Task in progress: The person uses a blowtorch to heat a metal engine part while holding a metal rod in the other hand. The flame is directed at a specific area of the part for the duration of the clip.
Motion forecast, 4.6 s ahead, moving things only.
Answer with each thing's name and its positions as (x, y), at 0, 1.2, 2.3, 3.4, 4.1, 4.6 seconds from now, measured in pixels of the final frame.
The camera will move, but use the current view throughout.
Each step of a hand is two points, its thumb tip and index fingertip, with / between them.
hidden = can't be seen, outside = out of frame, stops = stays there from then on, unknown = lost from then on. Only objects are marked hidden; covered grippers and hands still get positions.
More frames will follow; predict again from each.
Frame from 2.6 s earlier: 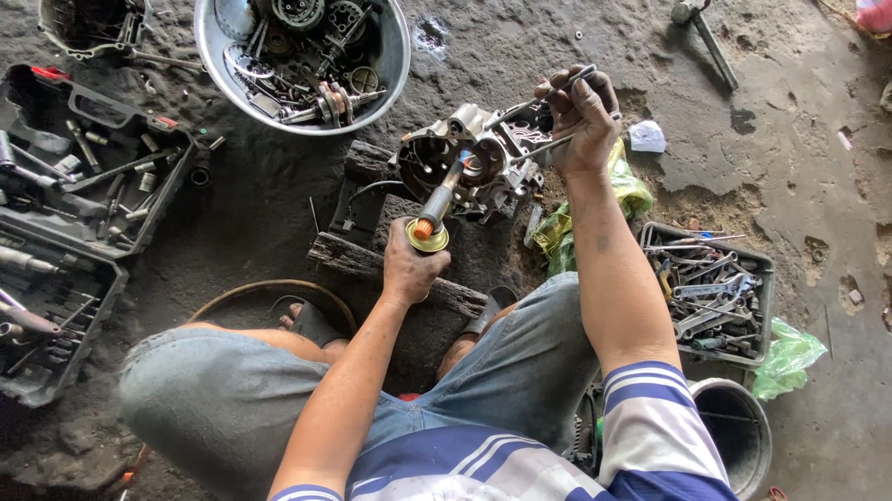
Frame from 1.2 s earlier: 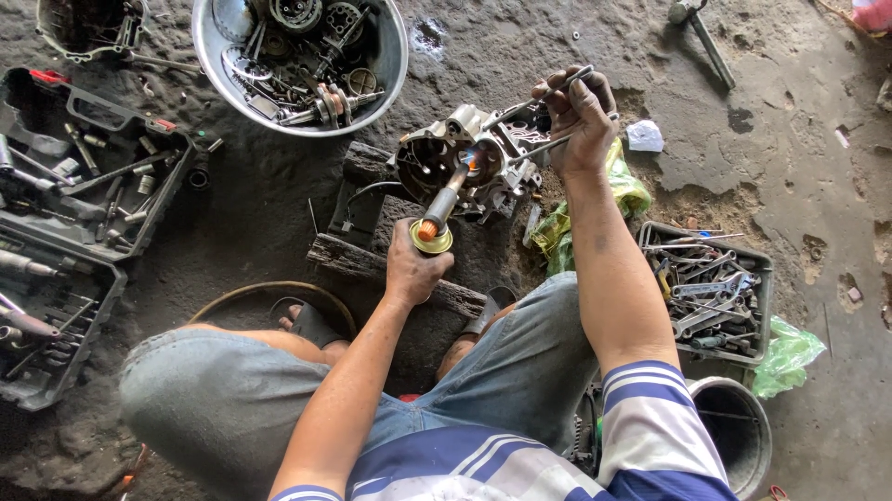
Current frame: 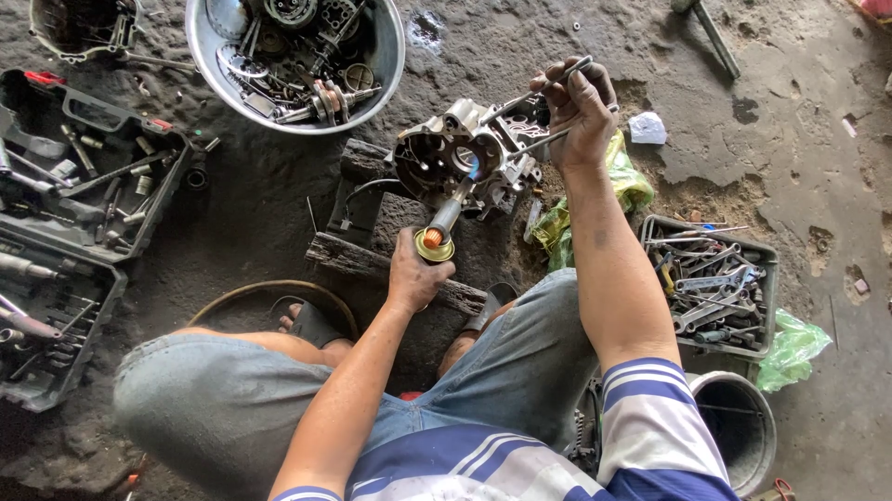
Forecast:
gas canister blowtorch: (435, 238) (423, 238) (418, 229) (423, 228) (425, 238) (430, 231)
left hand: (448, 265)/(425, 240) (439, 263)/(413, 240) (436, 255)/(410, 228) (442, 253)/(417, 224) (442, 264)/(417, 240) (448, 257)/(424, 228)

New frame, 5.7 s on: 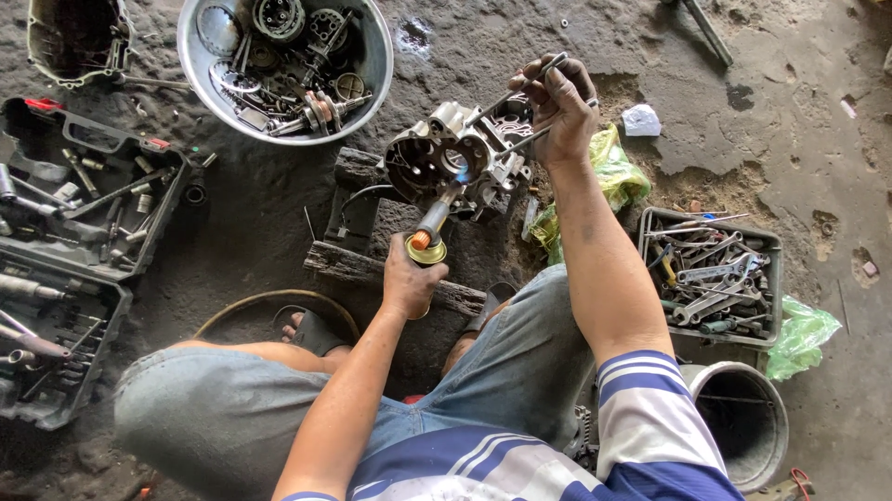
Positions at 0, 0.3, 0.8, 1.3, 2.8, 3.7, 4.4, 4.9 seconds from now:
gas canister blowtorch: (425, 242) (427, 237) (410, 231) (420, 242) (412, 237) (425, 234) (411, 232) (419, 241)
left hand: (442, 267)/(419, 244) (445, 262)/(423, 235) (431, 252)/(403, 230) (438, 266)/(415, 242) (432, 259)/(405, 240) (446, 258)/(420, 232) (433, 253)/(404, 233) (437, 263)/(413, 245)

